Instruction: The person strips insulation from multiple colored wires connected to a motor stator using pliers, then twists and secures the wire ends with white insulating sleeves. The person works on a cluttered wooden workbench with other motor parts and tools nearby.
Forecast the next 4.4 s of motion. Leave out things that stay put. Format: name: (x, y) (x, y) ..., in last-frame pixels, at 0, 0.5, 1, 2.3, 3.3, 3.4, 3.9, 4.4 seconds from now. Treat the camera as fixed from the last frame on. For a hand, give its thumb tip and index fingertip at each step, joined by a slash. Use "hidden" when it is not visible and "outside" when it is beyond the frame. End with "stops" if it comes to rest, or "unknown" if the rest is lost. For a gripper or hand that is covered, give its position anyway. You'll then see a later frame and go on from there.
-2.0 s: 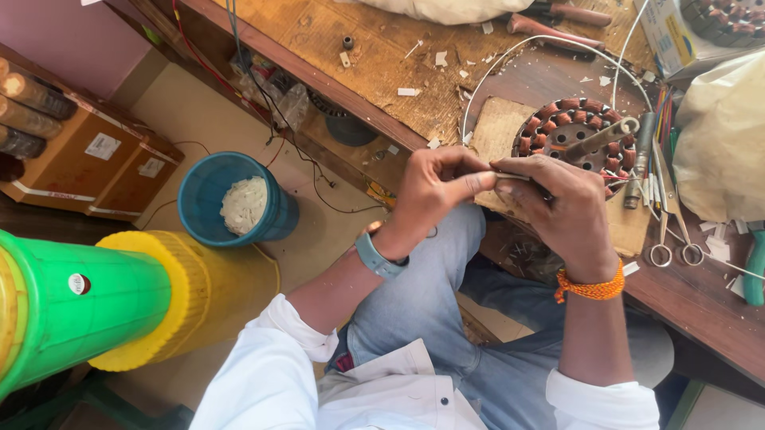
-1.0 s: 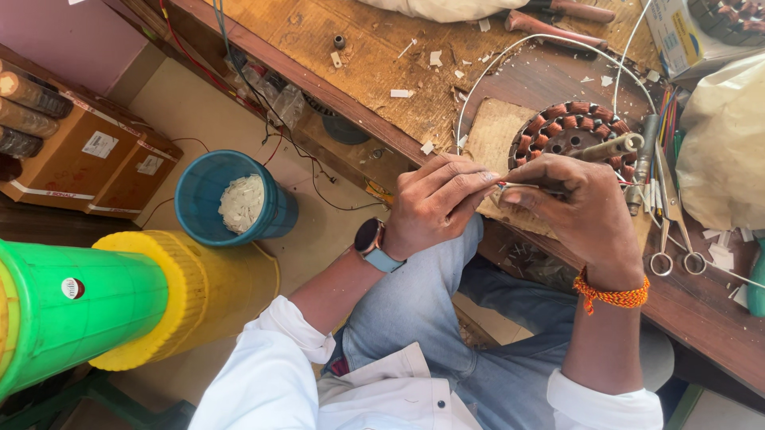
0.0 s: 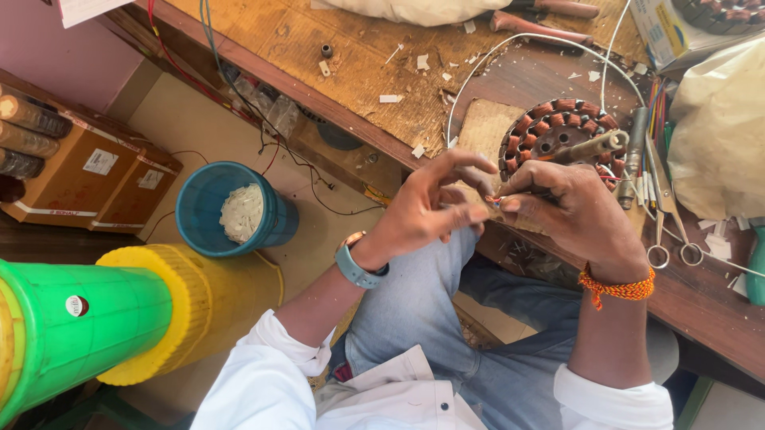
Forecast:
colored stator lead wires with white sleeves: (502, 201) (496, 214) (502, 205) (500, 187) (498, 189) (503, 190) (534, 181) (534, 194)
left hand: (479, 206)/(487, 182) (486, 219)/(484, 205) (477, 199)/(481, 213) (488, 176)/(485, 185) (498, 174)/(498, 179) (501, 178)/(501, 181) (486, 190)/(478, 149) (296, 133)/(276, 105)
right hand: (501, 208)/(510, 199) (500, 219)/(506, 208) (497, 215)/(511, 201) (499, 187)/(511, 179) (511, 193)/(511, 177) (516, 191)/(517, 180) (559, 202)/(562, 194) (592, 294)/(573, 283)

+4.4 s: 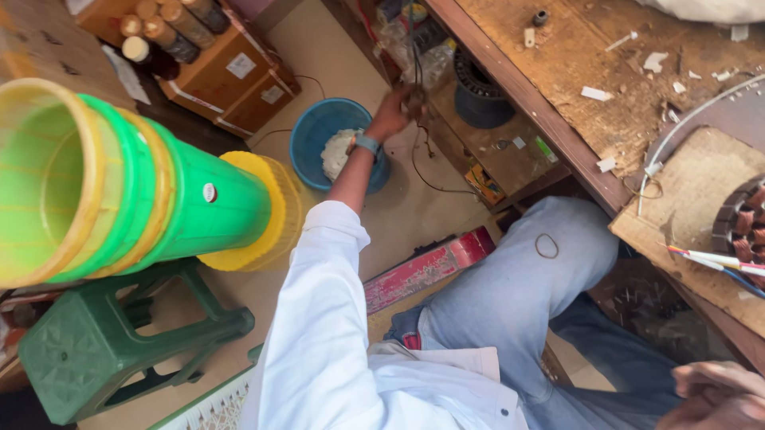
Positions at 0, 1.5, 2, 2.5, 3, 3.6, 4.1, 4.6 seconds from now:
yellow-taped clip tool with cable: hidden (540, 370) outside (465, 304) (525, 296) outside outside outside
thin black lead wire: hidden (633, 285) outside (517, 311) (525, 341) outside outside outside
left hand: (452, 95)/(440, 60) (557, 168)/(537, 243) outside (401, 149)/(408, 190) (440, 179)/(451, 214) unknown
right hand: (738, 394)/(707, 368) (652, 330)/(693, 271) outside (709, 400)/(697, 359) outside outside outside outside

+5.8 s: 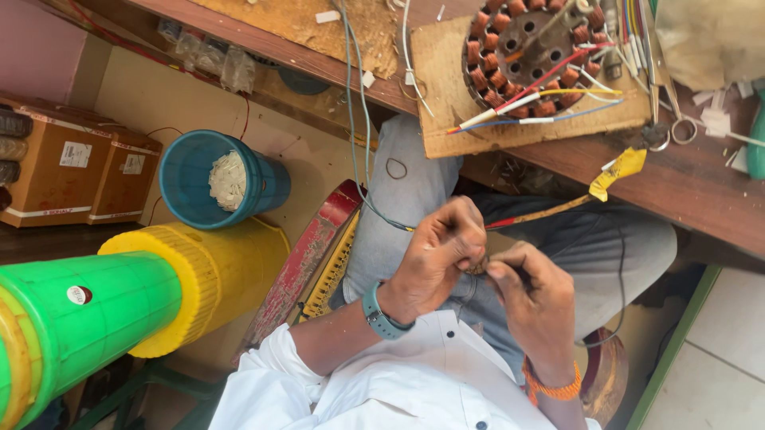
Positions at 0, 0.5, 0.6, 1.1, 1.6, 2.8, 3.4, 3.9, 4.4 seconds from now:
colored stator lead wires with white sleeves: (516, 105) (514, 101) (511, 99) (502, 102) (507, 94) (531, 64) (528, 71) (505, 101) (508, 105)
thin black lead wire: (622, 293) (631, 267) (623, 274) hidden hidden (437, 173) (439, 184) (441, 193) (438, 169)
left hand: (466, 231)/(457, 219) (442, 133)/(443, 107) (445, 130)/(449, 120) (447, 134)/(445, 123) (444, 137)/(451, 124) (436, 132)/(445, 116) (432, 152)/(444, 101) (436, 145)/(449, 139) (407, 97)/(398, 114)
right hand: (494, 265)/(495, 272) (486, 161)/(490, 141) (479, 136)/(480, 118) (475, 136)/(474, 127) (467, 135)/(475, 119) (465, 128)/(464, 115) (466, 134)/(463, 123) (463, 145)/(471, 138) (516, 199)/(512, 198)

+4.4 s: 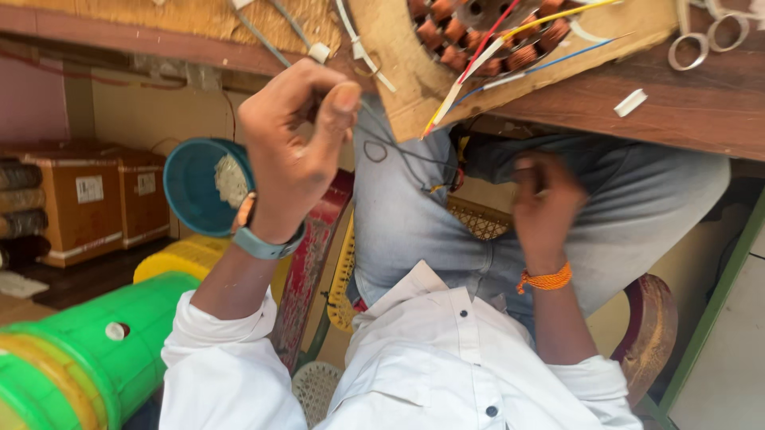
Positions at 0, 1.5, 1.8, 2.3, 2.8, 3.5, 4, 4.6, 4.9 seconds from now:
colored stator lead wires with white sleeves: (480, 62) (555, 16) (556, 18) outside outside outside outside outside outside
yellow-taped clip tool with cable: hidden (604, 220) (654, 220) (748, 63) outside outside outside outside outside
left hand: (353, 85)/(353, 102) (508, 40)/(520, 18) (529, 24)/outside outside outside outside outside outside outside
right hand: (524, 153)/(520, 151) (567, 223)/(597, 182) (676, 217)/(645, 180) (759, 54)/(711, 41) outside outside outside outside outside

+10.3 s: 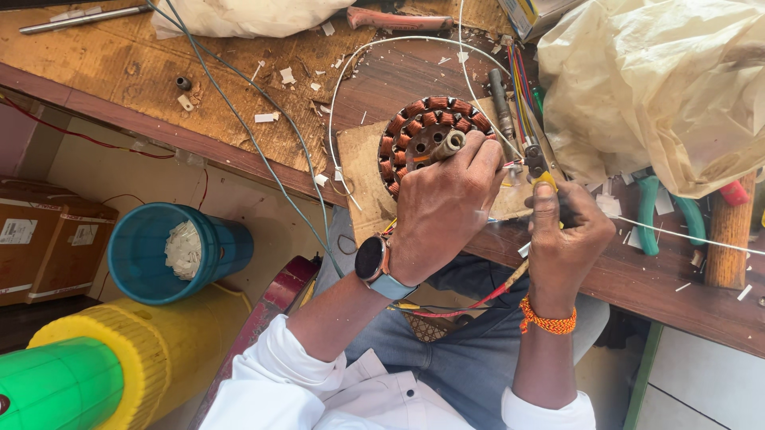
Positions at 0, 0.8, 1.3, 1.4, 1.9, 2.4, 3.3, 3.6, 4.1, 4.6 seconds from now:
yellow-taped clip tool with cable: (544, 180) (593, 181) (563, 188) (563, 188) (545, 203) stops
left hand: (507, 165)/(489, 160) (507, 172)/(501, 148) (489, 196)/(501, 169) (492, 201)/(498, 171) (495, 199)/(490, 187) (498, 196)/(491, 185) stops
right hand: (541, 184)/(536, 181) (593, 183)/(580, 177) (559, 192)/(551, 193) (555, 192)/(554, 189) (537, 204)/(539, 203) (533, 210)/(540, 209) stops

